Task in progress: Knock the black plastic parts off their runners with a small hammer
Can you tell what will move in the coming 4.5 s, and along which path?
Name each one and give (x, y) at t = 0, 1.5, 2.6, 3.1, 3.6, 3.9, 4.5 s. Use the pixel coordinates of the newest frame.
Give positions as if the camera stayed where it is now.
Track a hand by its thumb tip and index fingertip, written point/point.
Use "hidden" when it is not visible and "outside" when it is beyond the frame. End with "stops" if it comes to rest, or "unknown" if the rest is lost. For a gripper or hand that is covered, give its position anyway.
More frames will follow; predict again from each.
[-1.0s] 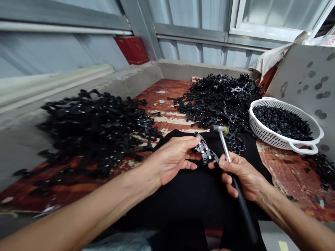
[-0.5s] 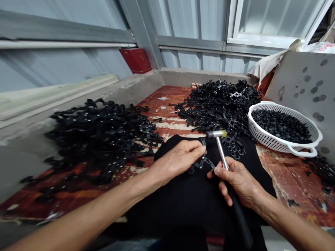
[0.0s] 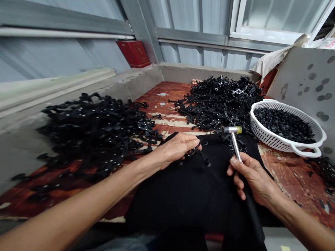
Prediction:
small hammer with yellow tip and black grip: (244, 180) (241, 175) (233, 168) (227, 159) (224, 159) (226, 157) (240, 177)
black plastic scissor-link piece: (196, 151) (198, 151) (197, 157) (207, 164) (204, 170) (196, 161) (198, 151)
left hand: (203, 141)/(199, 151) (207, 144)/(196, 152) (211, 148)/(202, 158) (213, 151)/(206, 155) (212, 164)/(202, 170) (202, 158)/(195, 165) (199, 151)/(192, 156)
right hand: (228, 158)/(232, 167) (227, 160)/(227, 165) (219, 152)/(220, 151) (212, 147)/(218, 149) (208, 150)/(213, 150) (212, 148)/(215, 148) (225, 162)/(227, 164)

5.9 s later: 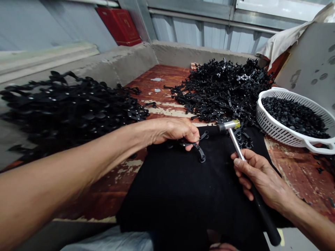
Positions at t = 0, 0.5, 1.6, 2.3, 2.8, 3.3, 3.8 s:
small hammer with yellow tip and black grip: (249, 177) (243, 167) (250, 171) (250, 172) (246, 164) (241, 157) hidden
right hand: (231, 159)/(233, 161) (232, 159)/(223, 135) (239, 159)/(234, 142) (239, 159)/(233, 143) (236, 157)/(227, 135) (235, 151)/(221, 128) unknown

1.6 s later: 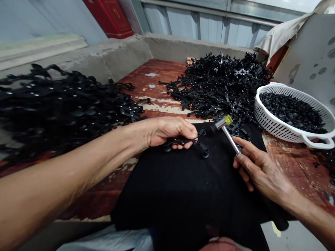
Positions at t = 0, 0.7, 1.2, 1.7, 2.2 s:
small hammer with yellow tip and black grip: (247, 167) (247, 168) (243, 160) (238, 153) hidden
right hand: (236, 155)/(231, 138) (236, 155)/(231, 139) (233, 153)/(224, 131) (232, 147)/(218, 124) unknown

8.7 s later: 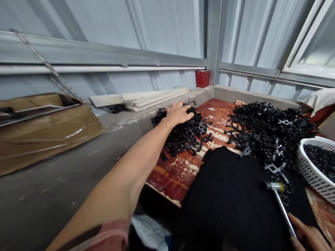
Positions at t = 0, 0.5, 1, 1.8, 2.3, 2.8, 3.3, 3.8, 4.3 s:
small hammer with yellow tip and black grip: hidden (298, 246) (295, 242) outside outside outside stops
black plastic scissor-link piece: (246, 151) (246, 151) (246, 151) (243, 154) (248, 191) stops
handful of small black plastic rings: hidden hidden hidden hidden hidden hidden hidden (332, 172) outside
left hand: (194, 113)/(191, 107) (200, 109)/(195, 106) (203, 112)/(198, 110) (245, 158)/(239, 155) (240, 185)/(230, 184) (266, 177)/(266, 177) (263, 157)/(262, 154) (270, 160)/(272, 161) (273, 163)/(277, 169)

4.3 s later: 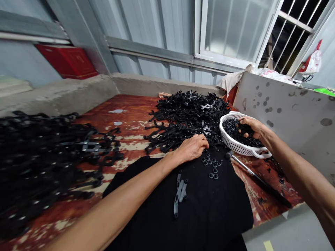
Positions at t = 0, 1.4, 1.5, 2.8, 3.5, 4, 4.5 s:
black plastic scissor-link piece: (181, 193) (170, 195) (166, 194) (138, 217) (119, 228) (113, 231) (110, 234)
handful of small black plastic rings: (244, 130) (212, 162) stops
left hand: (205, 148)/(209, 150) (153, 205)/(163, 192) (152, 208)/(161, 192) (128, 224)/(134, 216) (111, 234)/(116, 235) (107, 235)/(116, 233) (105, 232)/(116, 223)
right hand: (236, 120)/(234, 121) (202, 186)/(187, 181) (206, 187)/(189, 182) (174, 182)/(175, 181) (164, 173)/(164, 175) (164, 199)/(163, 199) (162, 165)/(159, 164)

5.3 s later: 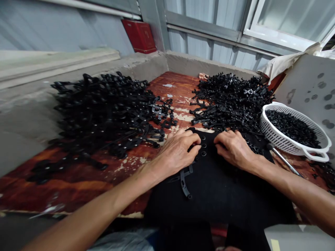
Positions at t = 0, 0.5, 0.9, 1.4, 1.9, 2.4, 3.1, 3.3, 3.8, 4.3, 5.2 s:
left hand: (199, 146)/(199, 147) (201, 154)/(202, 154) (203, 152)/(204, 151) (217, 165)/(217, 170) (204, 171)/(204, 179) (201, 180)/(212, 179) (208, 172)/(212, 176) (213, 155)/(214, 157) (212, 149)/(216, 144) (203, 148)/(201, 144) (194, 150)/(192, 144)
right hand: (217, 146)/(214, 146) (212, 138)/(213, 136) (219, 135)/(214, 132) (232, 145)/(225, 143) (223, 146)/(224, 141) (213, 145)/(215, 142) (224, 144)/(220, 144) (228, 150)/(224, 151) (231, 147)/(225, 146) (215, 144)/(207, 140) (224, 151)/(223, 154)

